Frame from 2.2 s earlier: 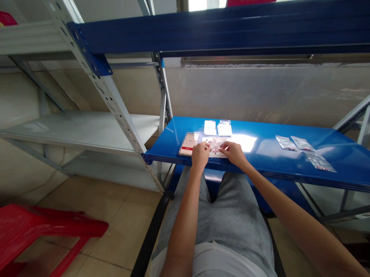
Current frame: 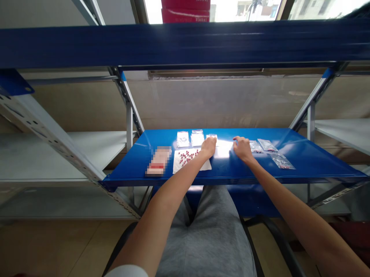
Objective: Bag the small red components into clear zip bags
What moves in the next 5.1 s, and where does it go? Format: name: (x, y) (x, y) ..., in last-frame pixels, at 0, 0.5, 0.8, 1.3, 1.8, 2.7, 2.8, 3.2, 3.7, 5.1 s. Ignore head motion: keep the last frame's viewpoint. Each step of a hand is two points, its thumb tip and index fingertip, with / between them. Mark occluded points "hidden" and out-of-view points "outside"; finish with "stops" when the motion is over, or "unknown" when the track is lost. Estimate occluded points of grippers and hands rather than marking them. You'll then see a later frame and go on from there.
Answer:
clear zip bag: (253, 146) (241, 153) (232, 161) (222, 163) (220, 163) (224, 171) (225, 171) (225, 171) (226, 176) (215, 167)
left hand: (214, 144)/(219, 144) (229, 155)/(231, 152) (227, 160)/(228, 154) (228, 166)/(225, 161) (227, 166)/(223, 170) (225, 168)/(224, 170) (223, 168)/(223, 171) (219, 167)/(219, 172) (217, 171)/(227, 169) (207, 164)/(210, 161)
right hand: (234, 142)/(232, 140) (243, 157)/(241, 152) (237, 167)/(232, 163) (221, 162)/(224, 167) (219, 163)/(220, 167) (226, 167)/(229, 175) (228, 167)/(232, 176) (230, 168)/(237, 174) (228, 169)/(236, 179) (224, 167)/(224, 168)

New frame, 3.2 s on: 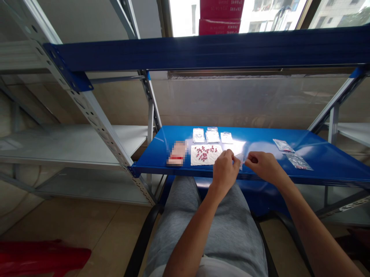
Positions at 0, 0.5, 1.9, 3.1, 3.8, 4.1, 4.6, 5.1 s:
clear zip bag: (242, 163) (243, 168) (233, 159) (223, 154) (214, 150) stops
left hand: (236, 160)/(236, 164) (234, 164)/(243, 162) (224, 156)/(227, 154) (211, 151)/(215, 150) (218, 160)/(213, 147) stops
right hand: (246, 161)/(253, 167) (245, 162)/(252, 171) (241, 160)/(240, 161) (233, 154)/(236, 153) (220, 149)/(218, 146) (217, 149)/(216, 146) (213, 150)/(214, 147) (214, 147)/(216, 146)

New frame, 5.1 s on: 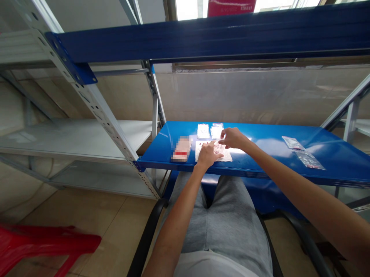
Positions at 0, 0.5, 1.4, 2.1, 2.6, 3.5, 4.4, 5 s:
clear zip bag: (219, 147) (220, 146) (227, 144) (224, 145) (223, 145) (224, 145) (236, 131) (238, 135)
left hand: (223, 155)/(217, 142) (223, 155)/(218, 141) (229, 145)/(219, 133) (225, 155)/(218, 139) (225, 153)/(218, 139) (226, 152)/(219, 137) (231, 133)/(230, 126) (241, 133)/(240, 130)
right hand: (220, 143)/(221, 142) (222, 140)/(223, 140) (235, 140)/(238, 141) (230, 139)/(226, 138) (226, 140)/(226, 138) (228, 140)/(229, 139) (241, 138)/(245, 134) (239, 138)/(240, 134)

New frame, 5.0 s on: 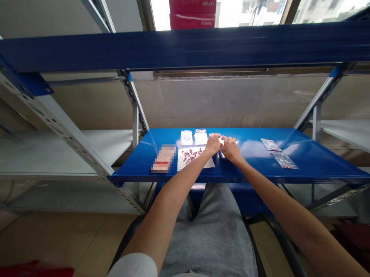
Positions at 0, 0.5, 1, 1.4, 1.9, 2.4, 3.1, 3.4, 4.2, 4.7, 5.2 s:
clear zip bag: (285, 161) (279, 159) (248, 159) (257, 162) (257, 162) (247, 162) (220, 165) (217, 167) (213, 170) (214, 170) (215, 167)
left hand: (223, 138)/(223, 136) (236, 162)/(241, 160) (220, 150)/(223, 146) (214, 143)/(215, 138) (215, 139)/(215, 137) (238, 156)/(237, 157) (222, 160)/(220, 163) (222, 163)/(218, 163) (219, 167)/(215, 165) (215, 166)/(216, 166) (210, 162)/(215, 164)
right hand: (222, 144)/(223, 140) (272, 157)/(274, 154) (248, 160)/(245, 156) (224, 144)/(224, 146) (226, 141)/(227, 140) unknown

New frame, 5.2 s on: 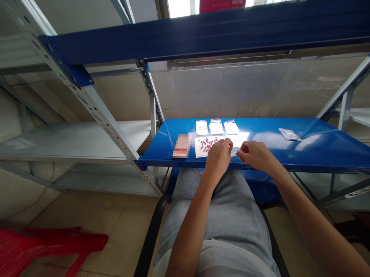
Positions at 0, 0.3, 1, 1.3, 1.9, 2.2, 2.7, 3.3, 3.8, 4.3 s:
clear zip bag: (235, 152) (233, 155) (226, 148) (222, 146) (222, 147) (221, 146) (222, 136) (218, 137) stops
left hand: (229, 148)/(234, 149) (231, 149)/(235, 149) (222, 141)/(226, 141) (217, 140)/(220, 139) (214, 141)/(219, 139) (214, 140)/(218, 137) (210, 135)/(212, 132) (214, 141)/(215, 141) stops
right hand: (240, 153)/(243, 158) (235, 155)/(241, 161) (233, 145)/(227, 149) (230, 148)/(225, 149) (229, 151)/(227, 150) (230, 149)/(229, 147) (231, 135)/(233, 135) (225, 132)/(222, 134) stops

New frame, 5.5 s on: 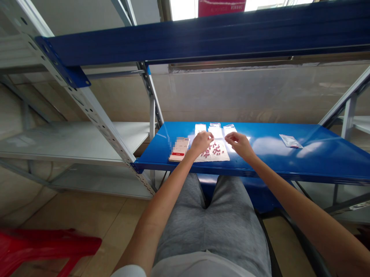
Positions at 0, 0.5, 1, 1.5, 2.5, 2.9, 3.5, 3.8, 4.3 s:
clear zip bag: (219, 142) (226, 144) (229, 142) (231, 131) stops
clear zip bag: (291, 142) (291, 142) (291, 142) (291, 142) (291, 142) (288, 138) (259, 152) (260, 155) (245, 155)
left hand: (213, 139)/(214, 139) (225, 143)/(223, 143) (221, 139)/(221, 138) (228, 133)/(225, 130) (232, 132)/(235, 133) (261, 150)/(264, 149) (253, 153)/(255, 153) (256, 154)/(256, 154) (252, 160)/(244, 161)
right hand: (225, 138)/(226, 140) (231, 142)/(235, 142) (233, 141)/(236, 138) (232, 132)/(237, 130) (237, 131)/(236, 129) (279, 141)/(282, 138) (265, 161)/(259, 159) (258, 152)/(256, 155) (242, 156)/(242, 160)

